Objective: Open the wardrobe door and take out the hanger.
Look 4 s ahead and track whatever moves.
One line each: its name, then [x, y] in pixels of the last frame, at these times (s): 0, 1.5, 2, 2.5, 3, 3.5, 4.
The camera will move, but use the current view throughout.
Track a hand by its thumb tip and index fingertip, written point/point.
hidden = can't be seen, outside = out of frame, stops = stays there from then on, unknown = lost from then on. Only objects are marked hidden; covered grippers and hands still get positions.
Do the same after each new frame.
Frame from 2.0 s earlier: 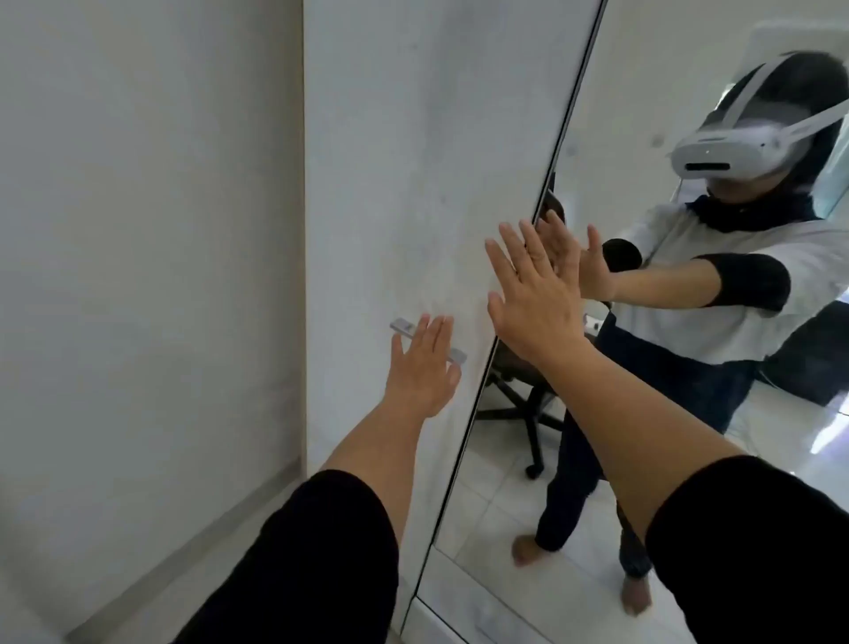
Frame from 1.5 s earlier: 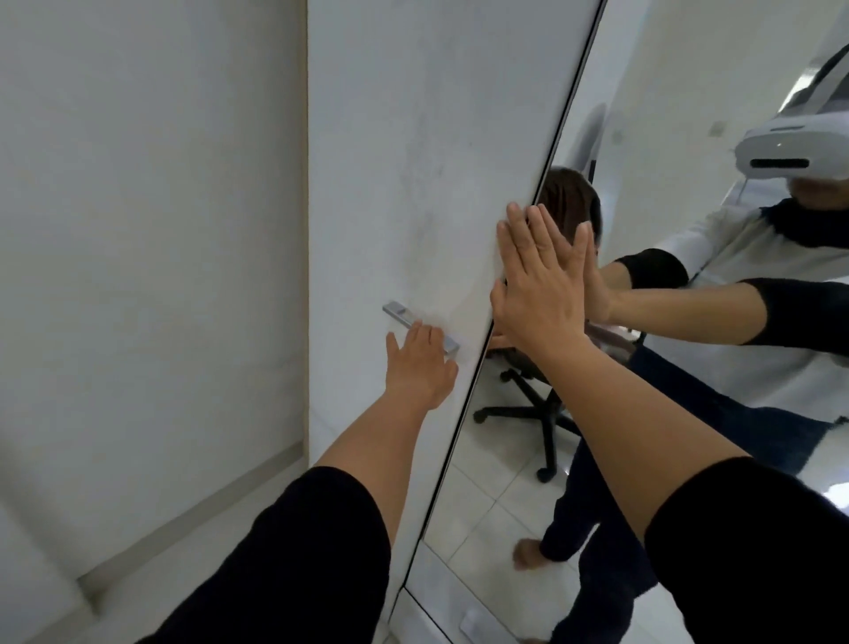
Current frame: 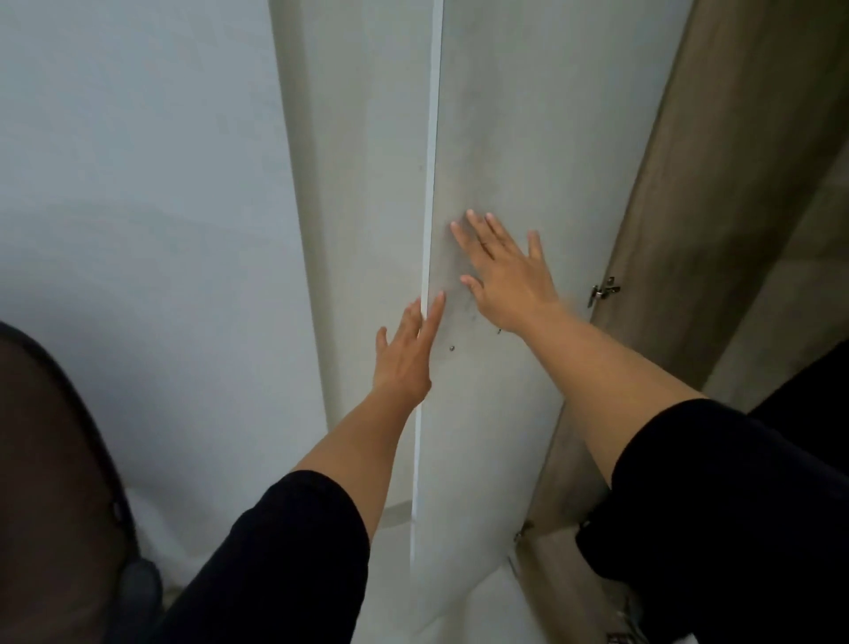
white wardrobe door: [517, 266] [472, 137] [620, 48] stops
left hand: [420, 359]/[434, 289] [516, 154]/[515, 107] [752, 59]/[767, 4] outside outside outside [787, 38]/[796, 25]
right hand: [464, 270]/[459, 218] [603, 154]/[613, 107] outside outside outside outside outside

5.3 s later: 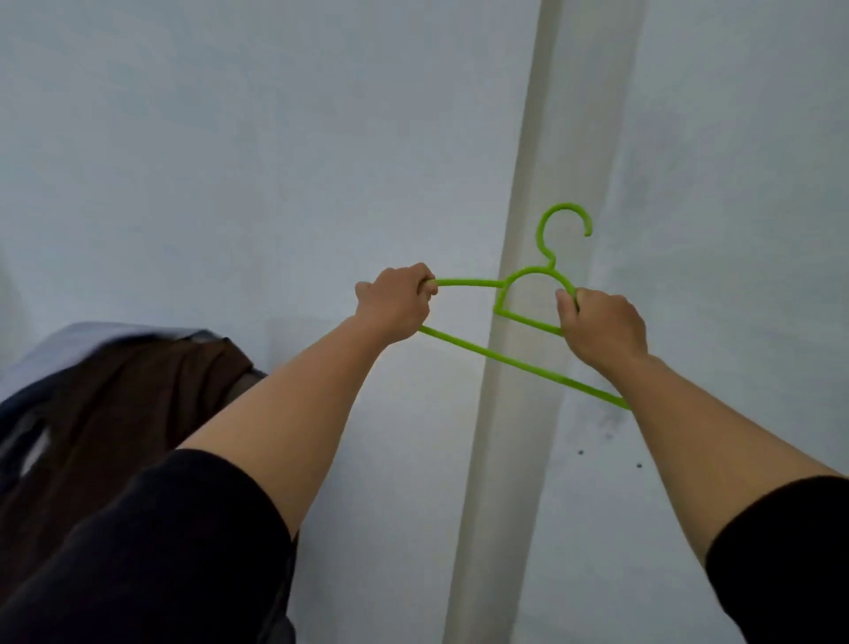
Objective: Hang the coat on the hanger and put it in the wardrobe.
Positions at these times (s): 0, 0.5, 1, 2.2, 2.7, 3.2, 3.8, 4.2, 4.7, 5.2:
green plastic hanger: [531, 316] [358, 364] [244, 339] [257, 320] [217, 287] [86, 378] [100, 434] [156, 408] outside outside
grey and navy jacket: [60, 365] [60, 365] [60, 365] [80, 348] [41, 383] outside outside outside outside outside
left hand: [424, 277]/[431, 286] [250, 335]/[252, 332] [65, 328]/[76, 317] [168, 322]/[164, 315] outside/[5, 269] outside outside outside outside outside
right hand: [563, 285]/[576, 307] [387, 331]/[402, 364] [255, 314]/[277, 337] [266, 304]/[277, 316] [190, 309]/[229, 294] outside/[48, 362] outside/[6, 446] [72, 423]/[99, 443] outside outside

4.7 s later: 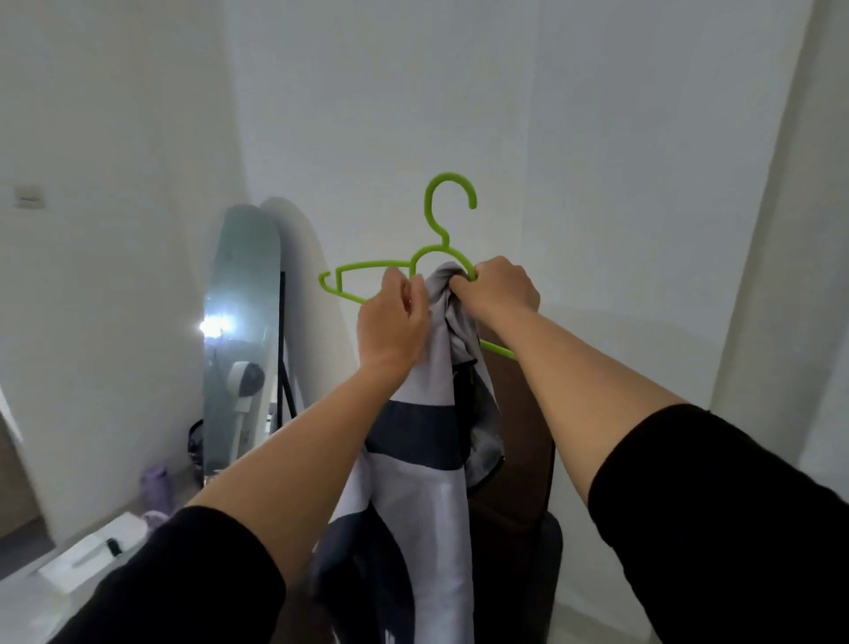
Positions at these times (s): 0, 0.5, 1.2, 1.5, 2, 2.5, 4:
green plastic hanger: [435, 281] [414, 305] [473, 347] [489, 346] [476, 364] [462, 371] [433, 391]
grey and navy jacket: [411, 458] [359, 475] [347, 474] [352, 474] [337, 469] [322, 457] [299, 471]
left hand: [415, 276]/[404, 298] [387, 338]/[386, 330] [358, 335]/[355, 317] [342, 314]/[333, 323] [360, 287]/[357, 311] [358, 258]/[362, 273] [441, 345]/[443, 347]
right hand: [458, 277]/[471, 288] [433, 306]/[443, 325] [491, 316]/[496, 350] [511, 319]/[508, 358] [504, 336]/[499, 379] [486, 344]/[481, 386] [457, 363]/[447, 401]

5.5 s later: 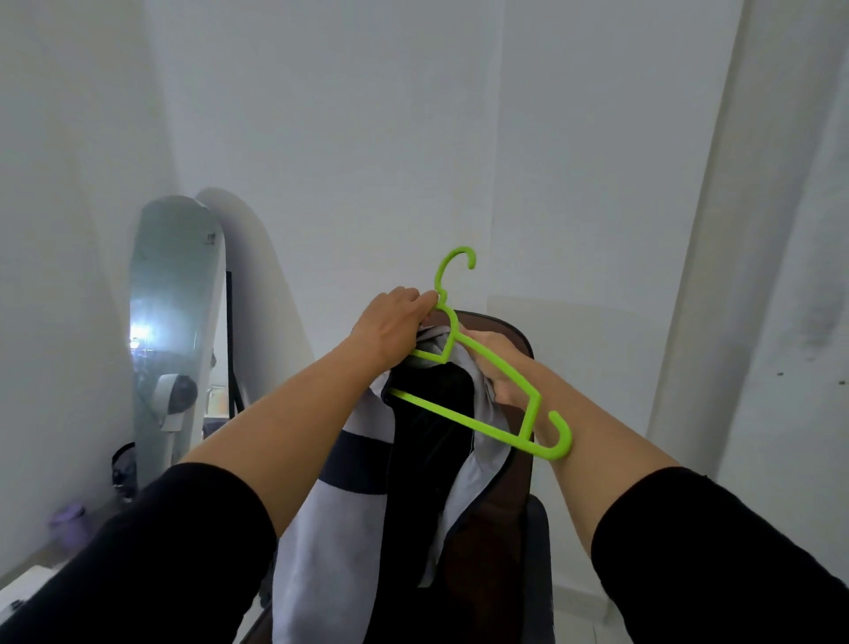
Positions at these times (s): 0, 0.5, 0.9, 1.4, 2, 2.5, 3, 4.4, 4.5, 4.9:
green plastic hanger: [431, 361] [442, 346] [439, 347] [432, 360] [437, 356] [457, 351] [470, 355] [413, 312] [413, 314] [390, 308]
grey and navy jacket: [378, 485] [409, 475] [417, 473] [397, 482] [416, 469] [414, 478] [405, 467] [436, 452] [438, 453] [413, 450]
left hand: [412, 311]/[425, 301] [421, 309]/[422, 306] [426, 300]/[435, 297] [424, 306]/[435, 306] [417, 300]/[438, 292] [452, 305]/[461, 296] [466, 300]/[460, 298] [381, 279]/[382, 269] [398, 273]/[382, 273] [423, 269]/[367, 271]
right hand: [447, 325]/[439, 349] [443, 328]/[451, 312] [449, 306]/[476, 324] [482, 366]/[475, 380] [496, 395]/[498, 373] [540, 372]/[557, 366] [505, 338]/[508, 337] [563, 311]/[567, 337] [563, 312]/[567, 333] [552, 312]/[561, 336]

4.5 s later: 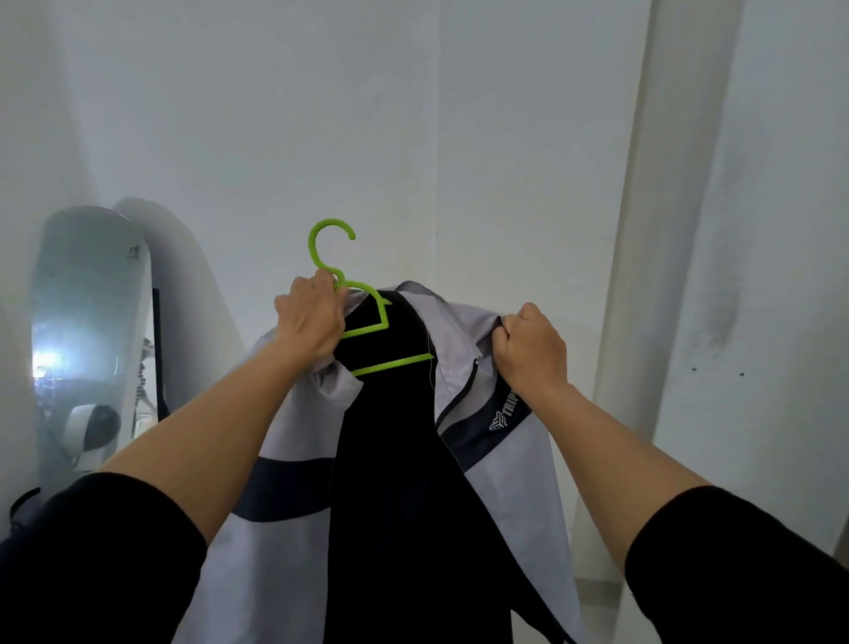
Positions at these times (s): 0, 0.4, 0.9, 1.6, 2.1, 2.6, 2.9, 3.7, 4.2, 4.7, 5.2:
green plastic hanger: [361, 329] [336, 325] [368, 302] [417, 314] [413, 331] [411, 305] [426, 305] [446, 302] [447, 279] [453, 317] [451, 289]
grey and navy jacket: [391, 471] [365, 471] [376, 449] [412, 465] [394, 472] [404, 452] [423, 449] [420, 440] [412, 423] [416, 447] [421, 438]
left hand: [343, 289]/[327, 289] [369, 284]/[310, 287] [398, 272]/[351, 273] [305, 315]/[307, 302] [310, 336]/[293, 305] [295, 318]/[283, 304] [387, 333]/[390, 324] [385, 264]/[374, 311] [385, 215]/[385, 234] [413, 251]/[378, 281] [406, 237]/[380, 268]
right hand: [506, 322]/[511, 343] [496, 323]/[505, 347] [490, 350]/[501, 316] [471, 279]/[491, 303] [469, 294]/[486, 318] [472, 279]/[481, 301] [487, 280]/[495, 301] [513, 273]/[507, 282] [502, 246]/[504, 263] [506, 295]/[522, 291] [557, 304]/[562, 285]

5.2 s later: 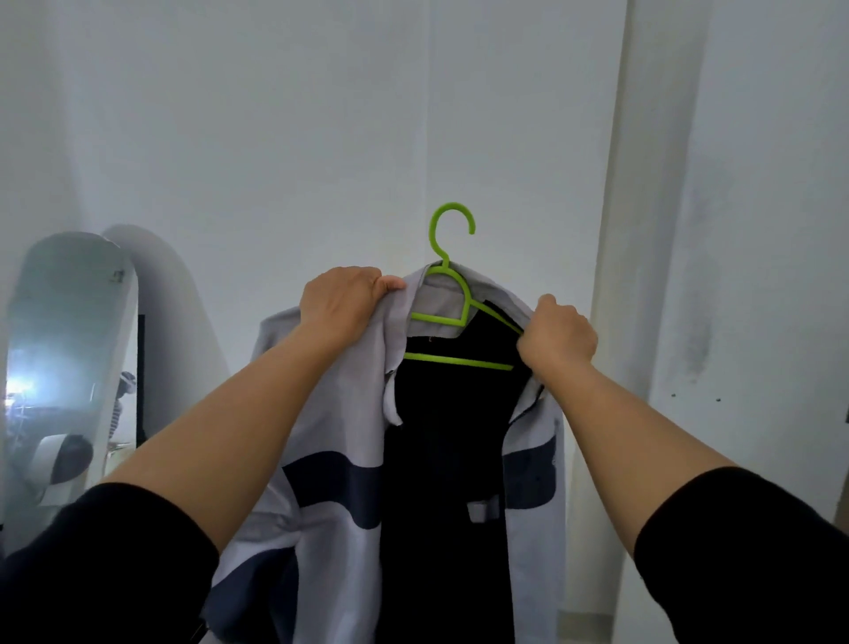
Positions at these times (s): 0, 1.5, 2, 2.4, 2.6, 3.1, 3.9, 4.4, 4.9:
green plastic hanger: [440, 320] outside outside outside outside outside outside outside outside
grey and navy jacket: [411, 465] [844, 423] outside outside [841, 369] [848, 367] outside outside outside
left hand: [398, 272]/[373, 300] [839, 249]/[809, 244] outside outside [831, 258]/[811, 261] [843, 264]/[818, 270] outside/[841, 274] outside outside
right hand: [539, 334]/[544, 317] outside outside outside outside outside outside outside outside

